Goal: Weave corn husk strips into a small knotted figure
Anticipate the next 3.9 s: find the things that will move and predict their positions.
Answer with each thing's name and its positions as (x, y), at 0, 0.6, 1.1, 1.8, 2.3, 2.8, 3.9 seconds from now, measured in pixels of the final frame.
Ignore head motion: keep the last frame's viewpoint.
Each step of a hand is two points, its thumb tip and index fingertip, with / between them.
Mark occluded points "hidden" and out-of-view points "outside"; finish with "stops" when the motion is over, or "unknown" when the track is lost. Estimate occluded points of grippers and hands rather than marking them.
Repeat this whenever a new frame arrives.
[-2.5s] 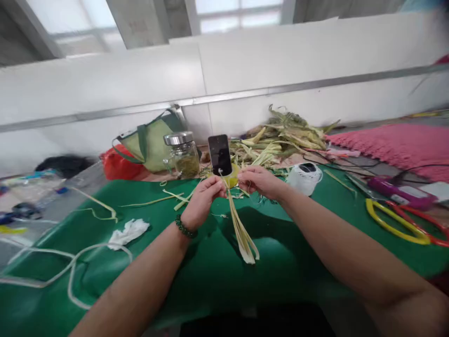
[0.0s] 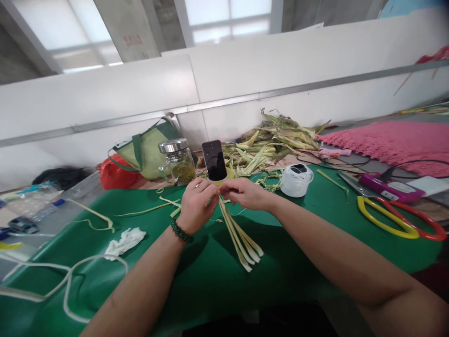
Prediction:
bundle of corn husk strips: (232, 227) (229, 223) (224, 216) (222, 226) (219, 238) (219, 220) (221, 217)
thin white thread: (239, 213) (234, 197) (232, 186) (225, 192) (227, 190) (228, 189) (230, 174)
left hand: (216, 191)/(218, 199) (214, 189)/(216, 196) (224, 193)/(218, 197) (224, 190)/(214, 194) (223, 196)/(216, 196) (228, 190)/(228, 195) (222, 191)/(216, 196)
right hand: (227, 196)/(222, 199) (221, 189)/(219, 188) (232, 178)/(234, 182) (227, 187)/(235, 194) (219, 204)/(225, 206) (221, 190)/(226, 193) (243, 163)/(247, 159)

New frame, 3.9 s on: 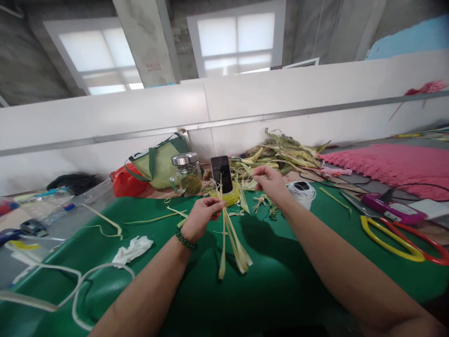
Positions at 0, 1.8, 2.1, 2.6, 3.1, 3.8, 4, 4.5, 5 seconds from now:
bundle of corn husk strips: (229, 228) (236, 249) (236, 257) (234, 259) (235, 257) (245, 260) (245, 261) (248, 264) (252, 268)
red and yellow scissors: (382, 226) outside outside (329, 229) (295, 230) (306, 274) (299, 295) (294, 302) (288, 298)
thin white thread: (239, 187) (258, 237) stops
left hand: (230, 202)/(224, 207) (238, 217)/(232, 217) (239, 225)/(233, 225) (238, 227)/(233, 226) (237, 222)/(231, 222) (236, 223)/(231, 222) (237, 225)/(232, 221) (238, 227)/(231, 222) (240, 230)/(232, 225)
right hand: (250, 177)/(254, 174) (432, 279)/(429, 251) (418, 320)/(367, 274) (322, 242)/(303, 215) (298, 207)/(276, 216) (294, 275)/(277, 262) (285, 311)/(282, 295) (281, 308)/(282, 301) (278, 302)/(279, 296)

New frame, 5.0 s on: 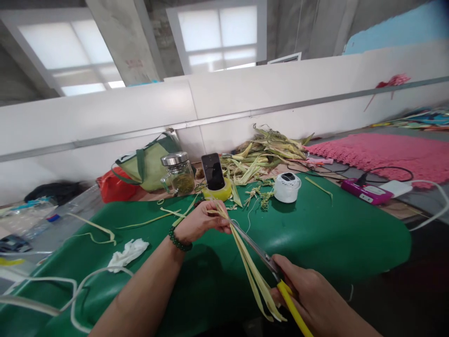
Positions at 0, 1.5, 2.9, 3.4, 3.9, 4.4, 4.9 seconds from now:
bundle of corn husk strips: (246, 256) (247, 260) (253, 260) (254, 257) (221, 248) (215, 239) (205, 219)
red and yellow scissors: (278, 278) (279, 280) (286, 290) (293, 275) (347, 208) (335, 205) (321, 201)
thin white thread: (248, 226) (248, 226) (248, 226) (248, 226) (248, 226) (248, 226) (243, 208)
left hand: (232, 222)/(225, 219) (229, 224)/(224, 220) (229, 226)/(223, 221) (228, 226)/(223, 222) (218, 214)/(216, 208) (223, 208)/(220, 206) (207, 190)/(201, 192)
right hand: (271, 283)/(271, 278) (274, 290)/(270, 283) (269, 302)/(266, 295) (278, 275)/(273, 275) (349, 210)/(356, 209) (292, 185)/(287, 179) (216, 183)/(222, 190)

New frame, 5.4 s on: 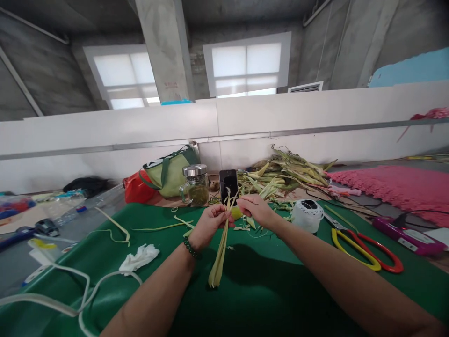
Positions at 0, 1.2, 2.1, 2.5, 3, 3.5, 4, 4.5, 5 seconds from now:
bundle of corn husk strips: (222, 242) (223, 240) (211, 209) (228, 194) (237, 198) (227, 201) (232, 203) stops
left hand: (236, 211)/(229, 216) (234, 210)/(227, 213) (234, 206)/(235, 209) (237, 209)/(235, 221) (243, 220)/(240, 220) (235, 210)/(232, 213) (238, 212)/(237, 217) (241, 216)/(242, 218) (236, 209)/(237, 217)
right hand: (235, 201)/(246, 213) (249, 210)/(254, 211) (236, 203)/(238, 204) (236, 206)/(237, 207) (236, 203)/(241, 213) (240, 199)/(244, 204) (236, 201)/(243, 209) (237, 202)/(237, 202) (235, 208)/(236, 212)

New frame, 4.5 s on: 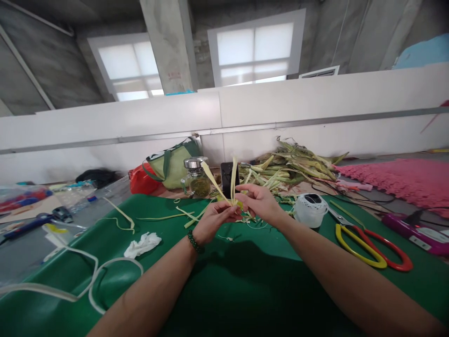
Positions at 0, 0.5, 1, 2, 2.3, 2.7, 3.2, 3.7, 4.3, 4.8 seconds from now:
bundle of corn husk strips: (232, 197) (230, 197) (227, 200) (235, 205) (232, 201) (232, 203) (226, 227) (231, 218) (228, 206) (227, 205)
left hand: (239, 208)/(241, 211) (234, 201)/(236, 209) (234, 201)/(231, 208) (248, 219)/(241, 217) (241, 208)/(232, 210) (235, 205)/(237, 210) (242, 223)/(247, 216) (237, 220)/(241, 215) (232, 198)/(234, 212) (236, 200)/(238, 208)
right hand: (235, 194)/(236, 194) (234, 200)/(235, 204) (239, 209)/(232, 213) (238, 199)/(241, 204) (242, 194)/(241, 192) (236, 201)/(241, 205) (234, 204)/(238, 208) (234, 204)/(237, 208) (237, 205)/(239, 207) (243, 201)/(240, 206)

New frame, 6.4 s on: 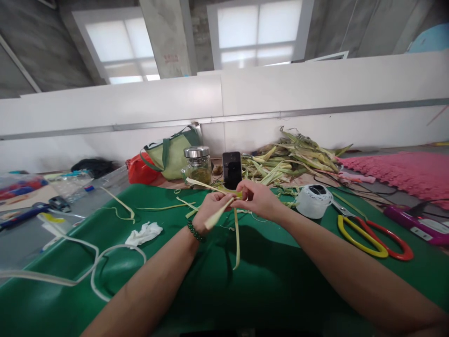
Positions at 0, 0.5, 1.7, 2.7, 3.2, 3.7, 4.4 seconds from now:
bundle of corn husk strips: (233, 198) (236, 196) (229, 192) (241, 206) (237, 207) (232, 197) (229, 195)
left hand: (240, 195)/(238, 200) (240, 192)/(242, 197) (232, 186)/(232, 191) (253, 218)/(255, 202) (253, 213)/(251, 207) (233, 185)/(239, 190) (238, 193)/(238, 191)
right hand: (232, 203)/(237, 195) (239, 188)/(242, 193) (234, 191)/(239, 199) (248, 204)/(249, 212) (238, 201)/(249, 204) (233, 206)/(239, 214) (235, 192)/(240, 200)

